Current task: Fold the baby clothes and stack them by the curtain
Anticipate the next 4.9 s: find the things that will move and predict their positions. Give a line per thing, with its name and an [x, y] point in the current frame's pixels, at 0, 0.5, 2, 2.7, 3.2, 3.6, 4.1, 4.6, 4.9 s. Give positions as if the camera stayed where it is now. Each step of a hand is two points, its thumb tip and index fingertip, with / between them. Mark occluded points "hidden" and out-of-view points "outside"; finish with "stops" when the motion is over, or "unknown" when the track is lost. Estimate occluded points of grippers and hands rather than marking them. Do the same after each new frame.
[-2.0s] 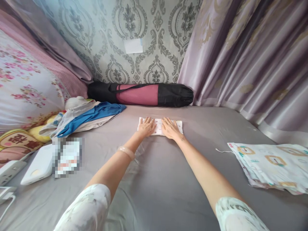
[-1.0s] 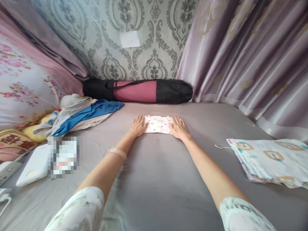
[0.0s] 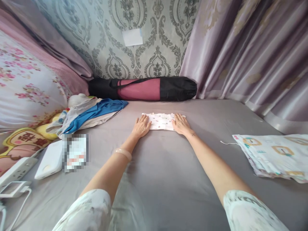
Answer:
left hand: [151, 122]/[149, 117] [151, 122]/[150, 118] [148, 122]/[149, 117] [141, 121]/[142, 114] [139, 118]/[140, 114] [139, 115]/[141, 114] [155, 118]/[156, 113] [160, 121]/[159, 117] [158, 118]/[156, 114]
right hand: [173, 120]/[175, 115] [164, 119]/[165, 114] [151, 120]/[152, 114] [146, 120]/[148, 115] [143, 120]/[144, 115] [141, 122]/[141, 115] [161, 119]/[161, 113] [162, 122]/[161, 117] [165, 119]/[166, 114]

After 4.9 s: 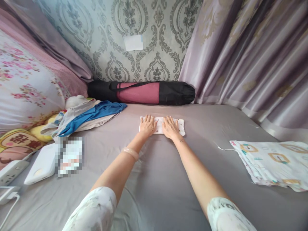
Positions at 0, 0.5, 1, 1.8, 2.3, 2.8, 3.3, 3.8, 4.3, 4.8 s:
white baby garment with small prints: [162, 126] [162, 126] [162, 126] [162, 126] [162, 126] [163, 125] [163, 129] [163, 145] stops
left hand: [156, 122]/[155, 118] [156, 124]/[154, 118] [151, 122]/[149, 118] [146, 121]/[149, 118] [146, 121]/[148, 120] [146, 115]/[148, 112] [141, 120]/[145, 118] [137, 142]/[144, 141] [139, 147]/[145, 145] [162, 150]/[160, 138]

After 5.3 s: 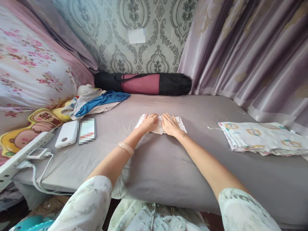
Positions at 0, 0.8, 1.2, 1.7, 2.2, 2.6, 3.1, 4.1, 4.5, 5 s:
left hand: [158, 121]/[159, 117] [157, 121]/[158, 117] [158, 123]/[158, 118] [153, 121]/[153, 116] [149, 122]/[150, 117] [146, 123]/[148, 118] [143, 123]/[145, 116] [142, 121]/[143, 116] [141, 120]/[143, 116] [141, 118]/[141, 115]
right hand: [162, 121]/[161, 116] [163, 121]/[163, 116] [163, 123]/[163, 118] [169, 122]/[170, 117] [171, 122]/[172, 117] [170, 123]/[171, 118] [159, 121]/[160, 115] [147, 121]/[149, 115] [147, 121]/[149, 116] [141, 122]/[142, 115]

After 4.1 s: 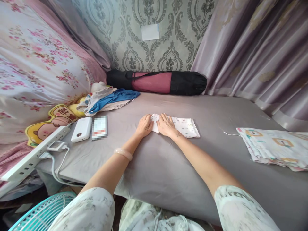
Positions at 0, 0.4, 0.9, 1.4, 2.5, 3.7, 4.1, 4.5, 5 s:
white baby garment with small prints: [173, 126] [173, 126] [173, 126] [173, 126] [173, 126] [173, 127] [208, 128] [276, 140] outside
left hand: [153, 121]/[153, 116] [151, 120]/[153, 116] [151, 118]/[151, 114] [153, 119]/[154, 115] [149, 116]/[145, 118] [159, 116]/[155, 116] [192, 115]/[185, 117] [246, 125]/[237, 125] [286, 133]/[274, 134]
right hand: [157, 121]/[160, 115] [157, 122]/[159, 116] [151, 122]/[153, 115] [160, 119]/[161, 113] [200, 124]/[199, 128] [189, 125]/[190, 126] [229, 126]/[231, 129] [305, 133]/outside outside

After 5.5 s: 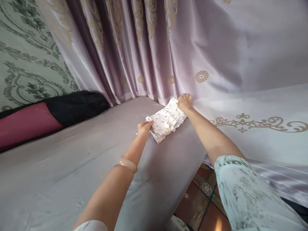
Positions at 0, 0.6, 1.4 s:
left hand: [154, 121]/[153, 124] [156, 120]/[153, 115] [150, 130]/[149, 124]
right hand: [178, 102]/[179, 100] [172, 105]/[171, 105] [168, 105]/[169, 103]

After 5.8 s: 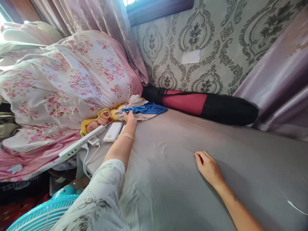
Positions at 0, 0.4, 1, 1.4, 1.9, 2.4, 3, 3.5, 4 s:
blue baby shirt: [147, 109] [153, 112] [166, 117] [187, 133] [200, 145] [216, 156] [209, 164] [209, 163] [207, 160]
right hand: [197, 155]/[194, 157] [196, 155]/[194, 157] [197, 156]/[194, 157] [207, 151]/[203, 148] [228, 148]/[221, 145] [276, 164]/[262, 157] [245, 162]/[241, 159] [227, 166]/[221, 162] [229, 163]/[221, 155]

